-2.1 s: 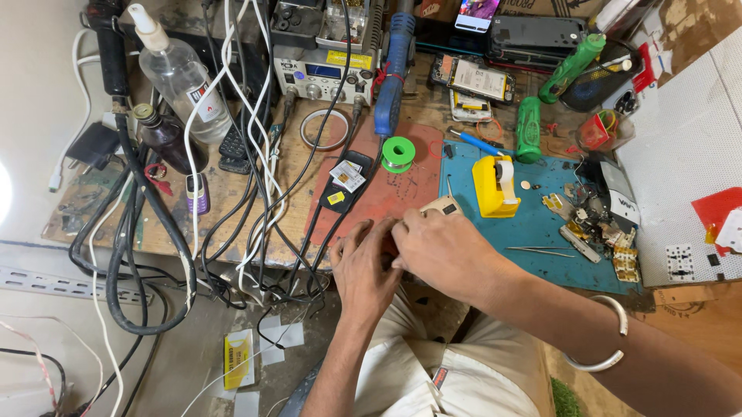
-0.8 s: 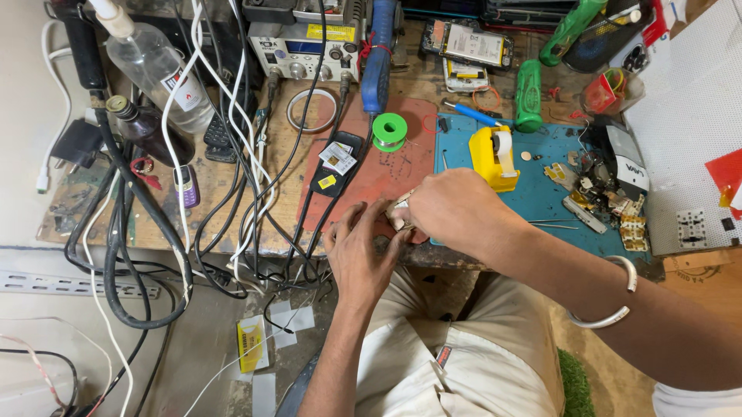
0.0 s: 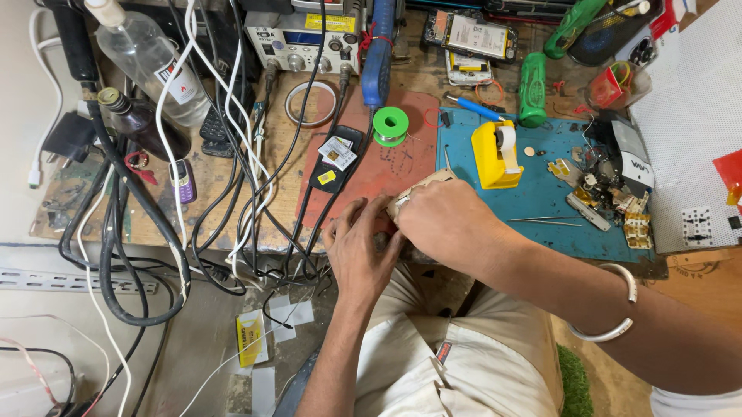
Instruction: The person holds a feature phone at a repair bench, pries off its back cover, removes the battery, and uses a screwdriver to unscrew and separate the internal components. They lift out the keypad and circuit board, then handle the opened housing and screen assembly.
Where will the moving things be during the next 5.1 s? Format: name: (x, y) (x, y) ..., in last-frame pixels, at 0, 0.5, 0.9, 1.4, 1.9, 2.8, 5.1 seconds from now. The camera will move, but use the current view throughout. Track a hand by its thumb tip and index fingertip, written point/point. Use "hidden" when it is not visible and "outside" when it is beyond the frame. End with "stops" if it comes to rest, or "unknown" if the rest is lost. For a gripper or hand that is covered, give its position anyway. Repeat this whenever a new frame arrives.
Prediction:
beige feature phone body: (417, 191) (401, 210) (400, 210) (399, 210) (400, 210) (401, 209) (426, 196)
right hand: (422, 227)/(423, 221) (418, 224)/(417, 208) (410, 233)/(414, 205) (417, 224)/(415, 210) (413, 222)/(408, 213) (423, 222)/(426, 212) unknown

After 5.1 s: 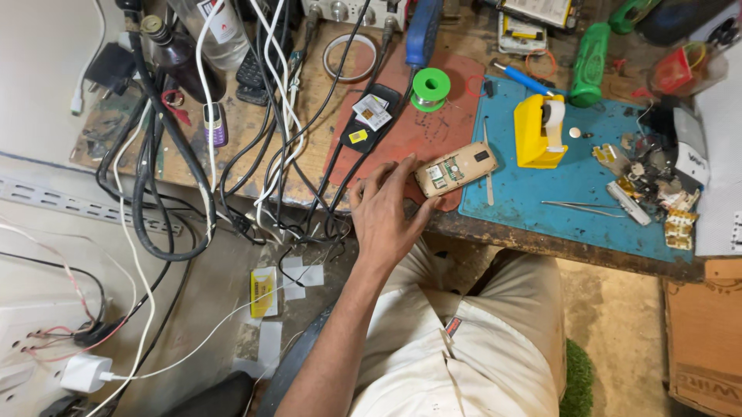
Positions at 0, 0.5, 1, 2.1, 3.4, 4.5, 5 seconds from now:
beige feature phone body: (456, 169) (456, 168) (451, 171) (415, 177) (416, 184) stops
left hand: (437, 201)/(410, 157) (437, 203)/(411, 157) (436, 205)/(404, 156) (415, 150)/(432, 130) (420, 164)/(433, 141) stops

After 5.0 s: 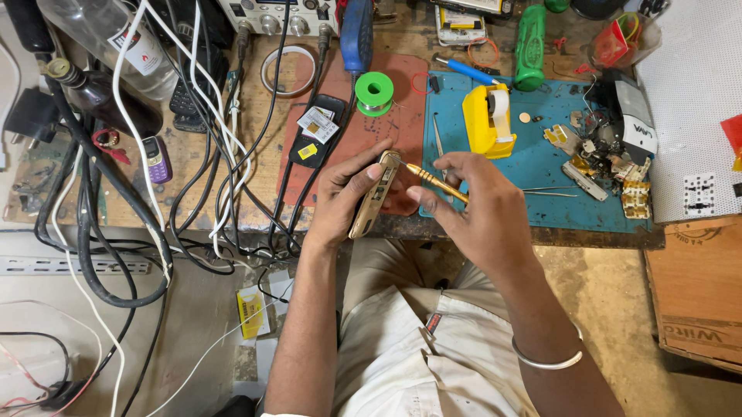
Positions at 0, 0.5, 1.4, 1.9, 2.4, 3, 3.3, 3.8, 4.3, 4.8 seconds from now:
beige feature phone body: (374, 195) (380, 161) (368, 164) (354, 160) (354, 163) (357, 163) (358, 162) (358, 163) (371, 165) (374, 164)
gold precision screwdriver: (436, 182) (445, 172) (458, 177) (453, 165) (404, 143) (401, 151) (400, 161) (402, 164) (411, 125) (418, 118)
left hand: (377, 170)/(388, 145) (390, 166)/(385, 139) (381, 181)/(371, 155) (355, 173)/(346, 150) (353, 172)/(350, 149) (356, 174)/(354, 153) (355, 173)/(353, 151) (358, 174)/(355, 153) (370, 174)/(367, 153) (374, 174)/(369, 153)
right hand: (420, 188)/(439, 170) (430, 175)/(434, 158) (444, 175)/(452, 162) (438, 170)/(452, 168) (372, 156)/(390, 135) (372, 155)/(391, 137) (378, 158)/(394, 147) (378, 159)/(395, 152) (387, 156)/(401, 124) (385, 156)/(416, 132)

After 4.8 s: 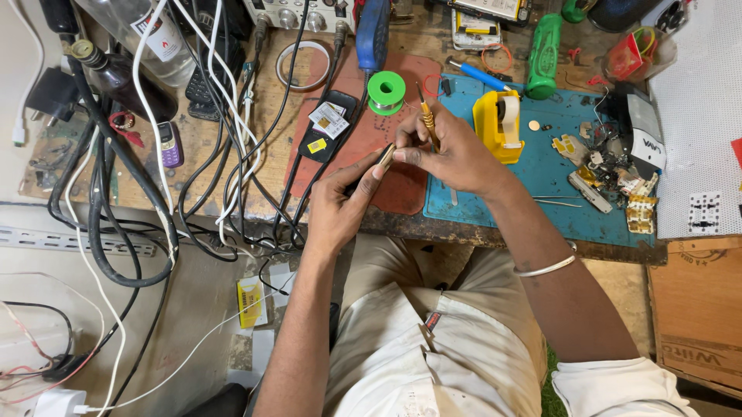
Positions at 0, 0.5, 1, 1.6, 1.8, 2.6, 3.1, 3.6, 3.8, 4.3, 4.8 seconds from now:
beige feature phone body: (381, 162) (383, 159) (283, 172) (340, 188) (344, 190) (393, 206) (392, 195) (393, 186) (393, 186) (393, 184) (376, 185)
gold precision screwdriver: (428, 119) (443, 114) (347, 118) (388, 163) (394, 166) (464, 177) (459, 195) (455, 197) (455, 197) (450, 194) (451, 115)
left hand: (380, 172)/(377, 152) (381, 168)/(378, 149) (249, 162)/(262, 126) (304, 173)/(329, 138) (313, 178)/(336, 141) (368, 183)/(397, 154) (384, 192)/(395, 158) (385, 193)/(395, 163) (386, 194)/(394, 163) (383, 191)/(391, 159) (379, 184)/(359, 140)
right hand: (393, 155)/(425, 133) (399, 137)/(439, 124) (324, 133)/(346, 115) (393, 166)/(393, 158) (401, 168)/(402, 159) (464, 170)/(469, 165) (447, 189)/(454, 177) (439, 197)/(449, 185) (438, 196)/(452, 187) (436, 191)/(446, 179) (452, 165)/(453, 135)

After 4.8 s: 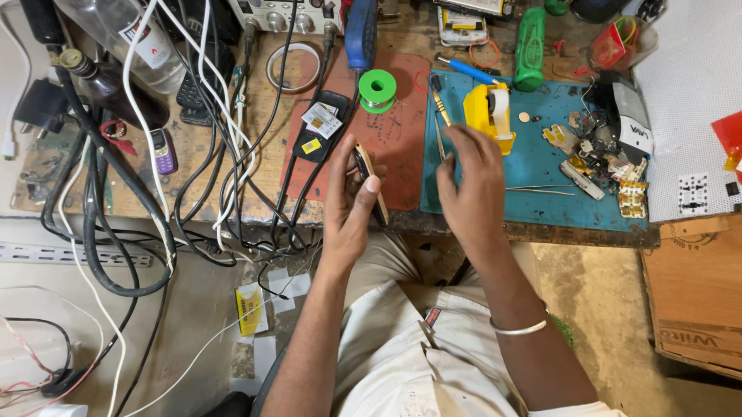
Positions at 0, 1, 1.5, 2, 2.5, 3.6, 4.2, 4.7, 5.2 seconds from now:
beige feature phone body: (371, 183) (389, 176) (386, 173) (384, 174) (374, 171) (399, 184) (396, 160) (356, 177) (352, 178)
left hand: (374, 181)/(352, 139) (399, 199)/(389, 159) (394, 200)/(385, 161) (394, 202)/(382, 162) (391, 205)/(368, 157) (379, 206)/(396, 152) (382, 194)/(344, 131) (375, 190)/(327, 131) (368, 198)/(327, 134)
right hand: (445, 159)/(445, 129) (404, 187)/(406, 160) (397, 195)/(401, 161) (388, 194)/(396, 159) (379, 202)/(390, 151) (425, 194)/(417, 165) (411, 202)/(424, 168) (384, 221)/(398, 173) (369, 218)/(390, 153)

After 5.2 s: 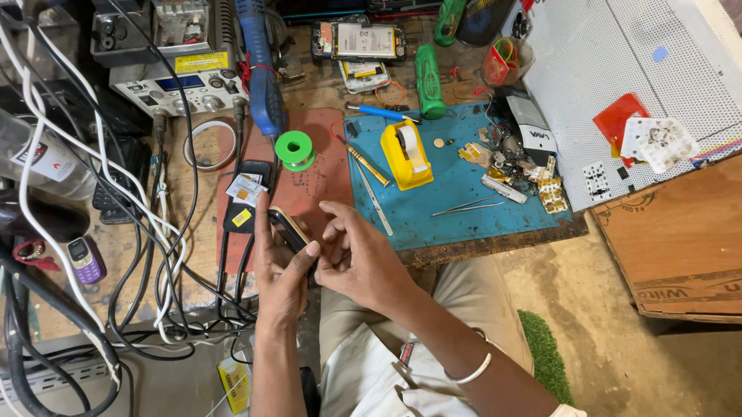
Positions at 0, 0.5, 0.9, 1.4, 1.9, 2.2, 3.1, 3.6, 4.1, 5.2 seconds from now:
beige feature phone body: (294, 235) (300, 233) (315, 243) (293, 230) (323, 206) (343, 180) (343, 178) (343, 179) (343, 180) (335, 187)
black phone front housing with keypad: hidden hidden hidden (288, 236) (286, 240) (280, 232) (263, 238) (254, 244) (264, 267) (234, 148)
left hand: (315, 251)/(262, 198) (331, 270)/(282, 192) (333, 272)/(292, 194) (305, 250)/(257, 194) (288, 254)/(265, 191) (271, 246)/(272, 194) (247, 238)/(257, 197) (240, 242)/(253, 202) (244, 264)/(282, 254) (229, 141)/(199, 123)
right hand: (319, 270)/(324, 204) (314, 249)/(310, 198) (300, 210)/(309, 171) (327, 267)/(319, 244) (364, 214)/(352, 209) (383, 192)/(370, 191) (389, 192)/(376, 190) (389, 193)/(376, 191) (388, 193)/(374, 191) (381, 197)/(366, 193)

